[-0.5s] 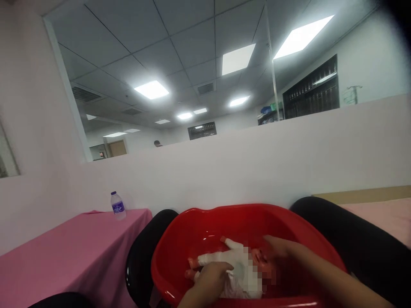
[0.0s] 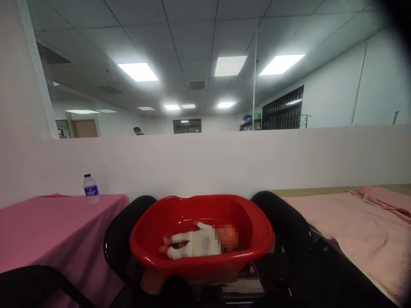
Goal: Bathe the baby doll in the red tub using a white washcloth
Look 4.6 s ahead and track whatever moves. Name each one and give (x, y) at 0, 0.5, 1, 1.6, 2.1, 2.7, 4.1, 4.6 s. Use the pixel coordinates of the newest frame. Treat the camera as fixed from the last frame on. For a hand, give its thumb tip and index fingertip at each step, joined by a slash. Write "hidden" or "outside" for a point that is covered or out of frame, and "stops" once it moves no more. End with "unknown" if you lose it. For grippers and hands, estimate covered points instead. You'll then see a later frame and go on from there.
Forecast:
white washcloth: hidden outside (227, 305) outside outside (225, 301) (217, 302) outside

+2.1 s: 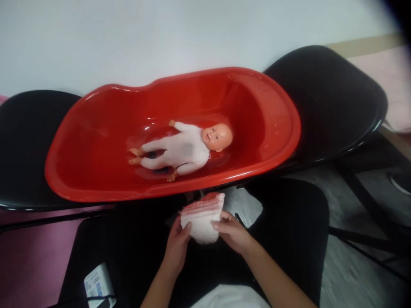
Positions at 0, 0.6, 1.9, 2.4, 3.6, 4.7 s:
white washcloth: (203, 219) (215, 220) (205, 228) (213, 234) (217, 226) (198, 217)
left hand: (189, 221)/(188, 215) (208, 214)/(207, 206) (202, 221)/(199, 211) (203, 205)/(201, 207) (216, 234)/(222, 231) (163, 225)/(160, 216)
right hand: (213, 227)/(217, 223) (235, 222)/(219, 195) (221, 219)/(217, 216) (217, 230)/(210, 228) (215, 230)/(215, 213) (228, 215)/(227, 214)

